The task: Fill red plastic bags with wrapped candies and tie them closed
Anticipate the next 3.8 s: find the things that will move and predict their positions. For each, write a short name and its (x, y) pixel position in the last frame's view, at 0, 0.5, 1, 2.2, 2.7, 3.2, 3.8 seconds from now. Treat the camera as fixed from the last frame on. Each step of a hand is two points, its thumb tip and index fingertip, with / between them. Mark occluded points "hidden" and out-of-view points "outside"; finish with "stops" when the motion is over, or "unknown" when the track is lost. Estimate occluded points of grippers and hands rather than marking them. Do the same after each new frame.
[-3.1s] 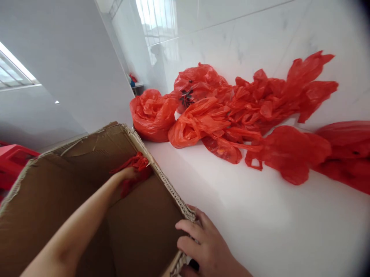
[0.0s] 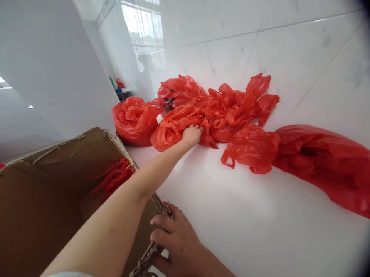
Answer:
red plastic bag for candies: (252, 148) (252, 148) (252, 148) (252, 148) (252, 148) (252, 148) (259, 146)
tied red bag of candies: (208, 138) (212, 142) (173, 126) (130, 186) (128, 189) (120, 196) hidden
left hand: (204, 137)/(203, 131) (206, 149)/(205, 142) (155, 119)/(163, 124) (148, 194)/(147, 191) unknown
right hand: (150, 258)/(153, 244) (150, 259)/(152, 244) (151, 259)/(151, 245) (155, 251)/(152, 243) (151, 254)/(150, 241) (221, 208)/(211, 199) (351, 260)/(323, 236)

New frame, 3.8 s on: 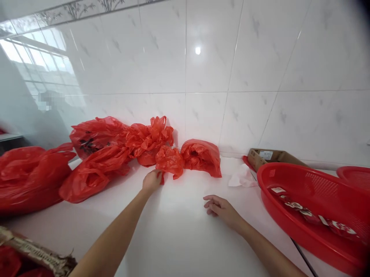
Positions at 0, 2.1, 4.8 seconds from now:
red plastic bag for candies: (169, 161) (235, 216) (237, 215)
red wrapped candy: (342, 229) (313, 211) (237, 221)
bunch of red and white wrapped candies: (301, 209) (301, 209) (293, 192)
left hand: (165, 173)/(163, 171) (206, 216)/(214, 216) (212, 203)/(214, 194)
right hand: (209, 204)/(203, 200) (311, 216)/(320, 213) (286, 189)/(287, 188)

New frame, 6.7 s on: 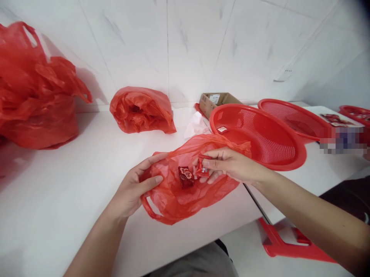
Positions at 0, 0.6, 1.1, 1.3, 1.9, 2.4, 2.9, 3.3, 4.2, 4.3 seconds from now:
red plastic bag for candies: (186, 183) (193, 176) (173, 176) (175, 175) (176, 185) (178, 196) (177, 197) (178, 196) (176, 194) (174, 193)
red packet with white label: (222, 129) (222, 129) (234, 116) (238, 111) (190, 153) (181, 165) (179, 163) (180, 165) (174, 167) (171, 165)
bunch of red and white wrapped candies: (202, 168) (183, 175) stops
left hand: (165, 174)/(167, 155) (164, 172)/(166, 154) (134, 154)/(137, 148) (142, 157)/(142, 149) (142, 157)/(145, 149) (164, 172)/(168, 172) (164, 173)/(168, 176) (166, 173)/(170, 174) (160, 165)/(164, 174) (158, 163)/(161, 173)
right hand: (201, 162)/(198, 170) (238, 91)/(232, 97) unknown

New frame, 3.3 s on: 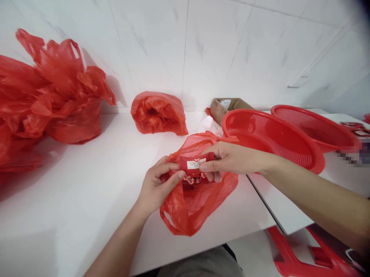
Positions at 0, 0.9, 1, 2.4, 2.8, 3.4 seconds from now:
red plastic bag for candies: (195, 192) (193, 190) (191, 190) (199, 184) (196, 181) (193, 179)
red plastic basket: (273, 140) (273, 140) (273, 140) hidden hidden (287, 133)
red packet with white label: (196, 164) (190, 165) (188, 163) (188, 163) (185, 161) (191, 173)
left hand: (184, 170)/(187, 172) (179, 163)/(181, 172) (177, 161)/(178, 171) (181, 165)/(173, 178) (179, 163)/(174, 174) (178, 165)/(175, 166)
right hand: (200, 170)/(205, 180) (207, 159)/(192, 152) (208, 155)/(199, 149) unknown

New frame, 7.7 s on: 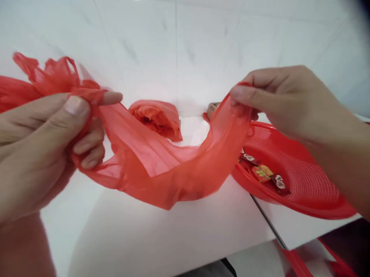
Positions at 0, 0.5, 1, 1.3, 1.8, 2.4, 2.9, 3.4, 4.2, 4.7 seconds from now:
red plastic bag for candies: (171, 169) (177, 158) (162, 190) (159, 184) (162, 172) (162, 188) (168, 186) (170, 180) (163, 174) (160, 182)
right hand: (242, 79)/(246, 99) (245, 69)/(252, 92) (120, 116)/(141, 137) (158, 141)/(149, 129) (162, 134)/(154, 140) (164, 161)/(158, 163) (186, 163)/(186, 167) (177, 161)/(178, 165) (183, 159)/(186, 165) (184, 157)/(185, 158)

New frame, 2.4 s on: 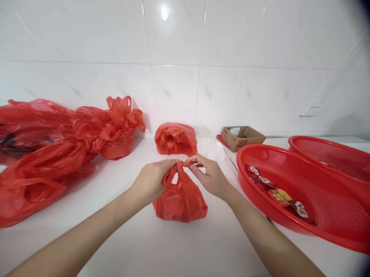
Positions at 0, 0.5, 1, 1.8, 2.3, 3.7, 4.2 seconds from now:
red plastic bag for candies: (180, 198) (184, 199) (185, 195) (178, 188) (176, 195) (112, 196) (112, 196)
bunched red plastic bag: hidden hidden hidden hidden hidden (108, 135) (163, 132)
red bag stuffed with spare bags: (176, 139) (176, 139) (176, 139) (176, 139) (176, 139) (177, 138) (203, 143)
left hand: (167, 174)/(182, 164) (158, 184)/(158, 192) (170, 175)/(169, 181) (150, 183)/(146, 185) (163, 191)/(167, 185) (98, 134)/(98, 131) (161, 143)/(155, 125)
right hand: (190, 166)/(185, 167) (204, 174)/(203, 179) (196, 173)/(196, 177) (200, 172)/(203, 179) (202, 171)/(202, 172) (197, 149)/(199, 145) (213, 156)/(213, 150)

